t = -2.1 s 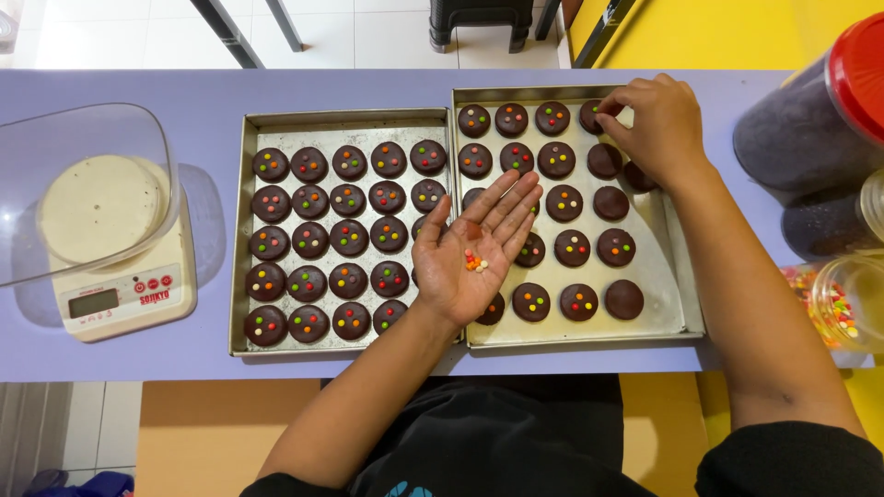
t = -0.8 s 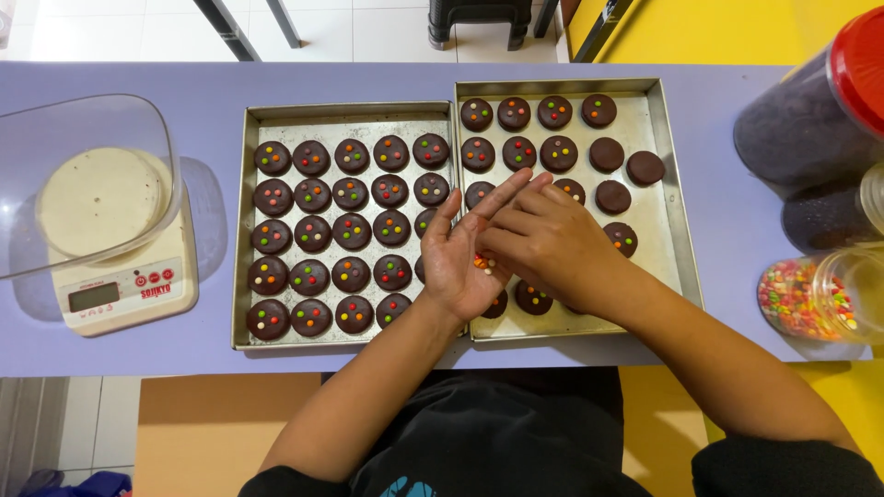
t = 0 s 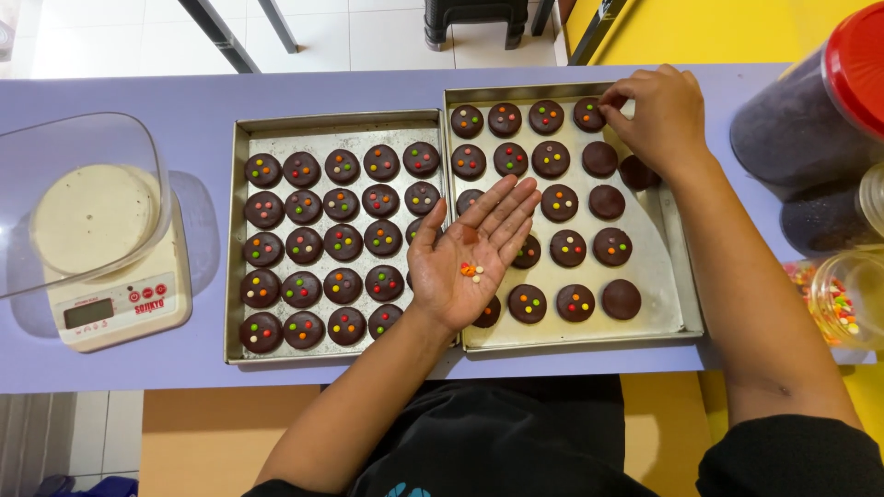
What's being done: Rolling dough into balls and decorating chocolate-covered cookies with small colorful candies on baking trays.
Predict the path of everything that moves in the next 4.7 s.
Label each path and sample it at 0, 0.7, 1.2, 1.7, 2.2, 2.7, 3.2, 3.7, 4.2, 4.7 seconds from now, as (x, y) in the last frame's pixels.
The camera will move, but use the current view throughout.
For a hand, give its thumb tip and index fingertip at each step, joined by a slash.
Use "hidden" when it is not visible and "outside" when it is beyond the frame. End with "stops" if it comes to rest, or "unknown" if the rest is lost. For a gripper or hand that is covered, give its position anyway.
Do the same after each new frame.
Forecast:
small white candy: hidden hidden hidden (606, 140) (600, 149) stops
right hand: (604, 110)/(604, 108) (575, 132)/(571, 120) (488, 275)/(485, 268) (611, 143)/(615, 136) (613, 148)/(612, 149) (576, 180)/(569, 175) (476, 272)/(474, 267) (597, 166)/(600, 161) (610, 164)/(610, 157) (497, 248)/(495, 242)

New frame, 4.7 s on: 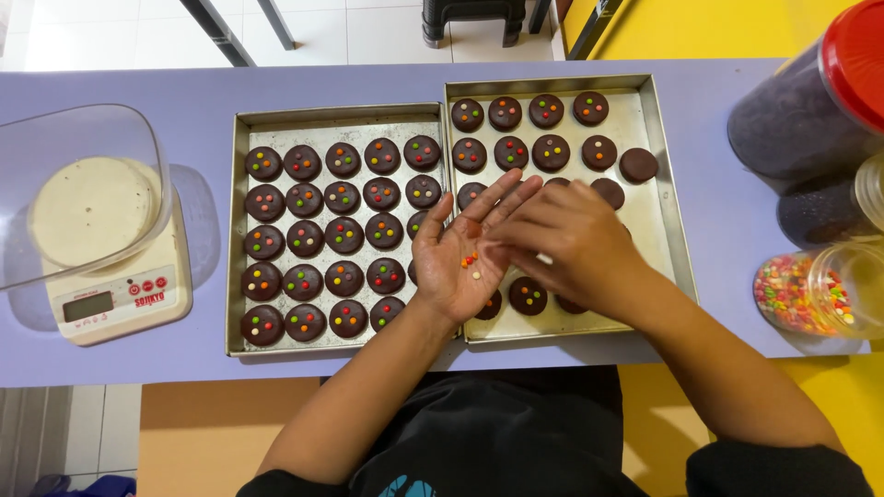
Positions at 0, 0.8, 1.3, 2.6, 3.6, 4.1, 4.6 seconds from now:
small cream candy: hidden (476, 276) (476, 274) (475, 274) (474, 273) (473, 276) (609, 182)
right hand: (502, 238)/(499, 232) (549, 184)/(552, 181) (572, 173)/(576, 169) (622, 132)/(622, 132) (586, 172)/(585, 158) (480, 275)/(482, 271) (615, 182)/(619, 174)

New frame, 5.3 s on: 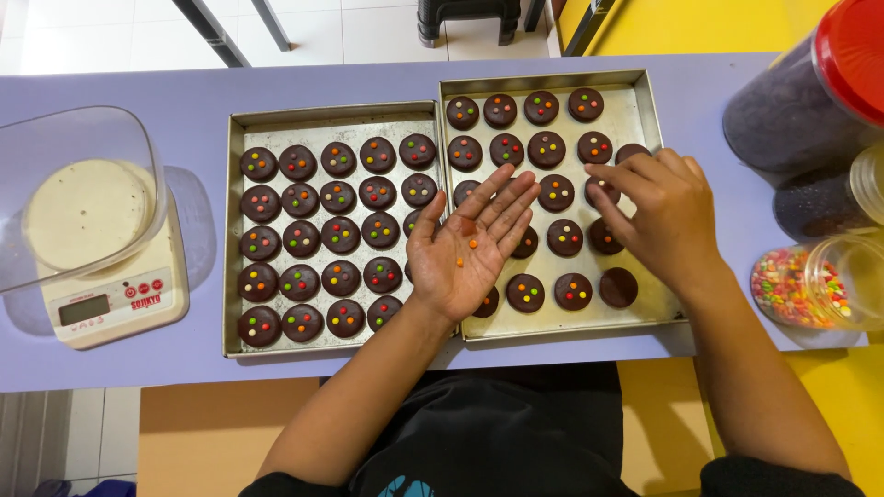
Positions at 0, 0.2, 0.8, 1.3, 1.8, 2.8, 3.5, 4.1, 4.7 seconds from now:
handful of red, orange and yellow candies: hidden hidden hidden hidden hidden hidden hidden (857, 238) (474, 256)
small orange candy: (472, 244) (474, 242) (479, 246) (602, 184) stops
left hand: (439, 192)/(509, 167) (440, 193)/(512, 167) (446, 195)/(518, 172) (440, 192)/(511, 166) (439, 191)/(511, 166) (462, 197)/(536, 176) (508, 222)/(546, 202) (507, 219)/(555, 205) (473, 198)/(529, 183)
right hand: (594, 190)/(588, 176) (504, 239)/(502, 228) (489, 244)/(494, 234) (606, 186)/(612, 181) (611, 196)/(615, 196) (482, 258)/(482, 250) (794, 291)/(801, 290) (835, 243)/(842, 233) (472, 252)/(452, 247)

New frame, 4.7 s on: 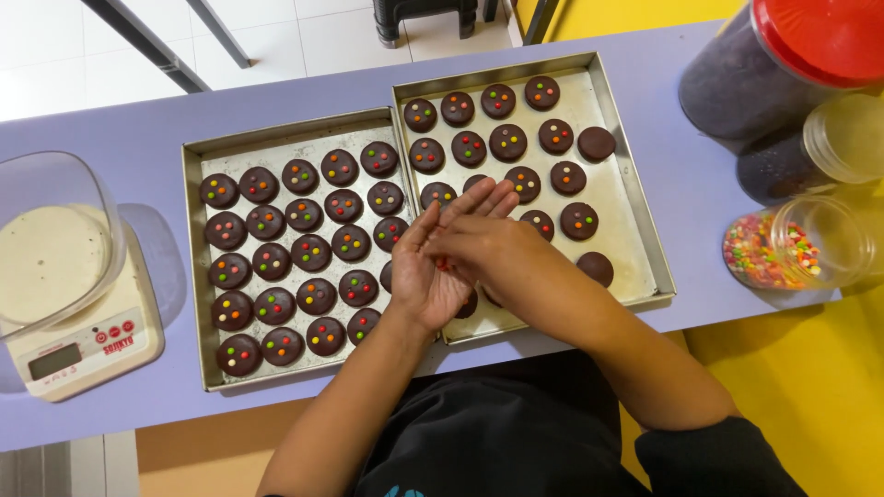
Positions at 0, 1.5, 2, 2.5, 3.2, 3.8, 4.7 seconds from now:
left hand: (437, 205)/(492, 183) (426, 197)/(486, 181) (419, 201)/(485, 178) stops
right hand: (441, 259)/(420, 256) (588, 172)/(582, 168) (587, 182)/(583, 172) (587, 178)/(583, 174) (582, 175)/(582, 169) (454, 238)/(437, 243) (467, 251)/(455, 249)

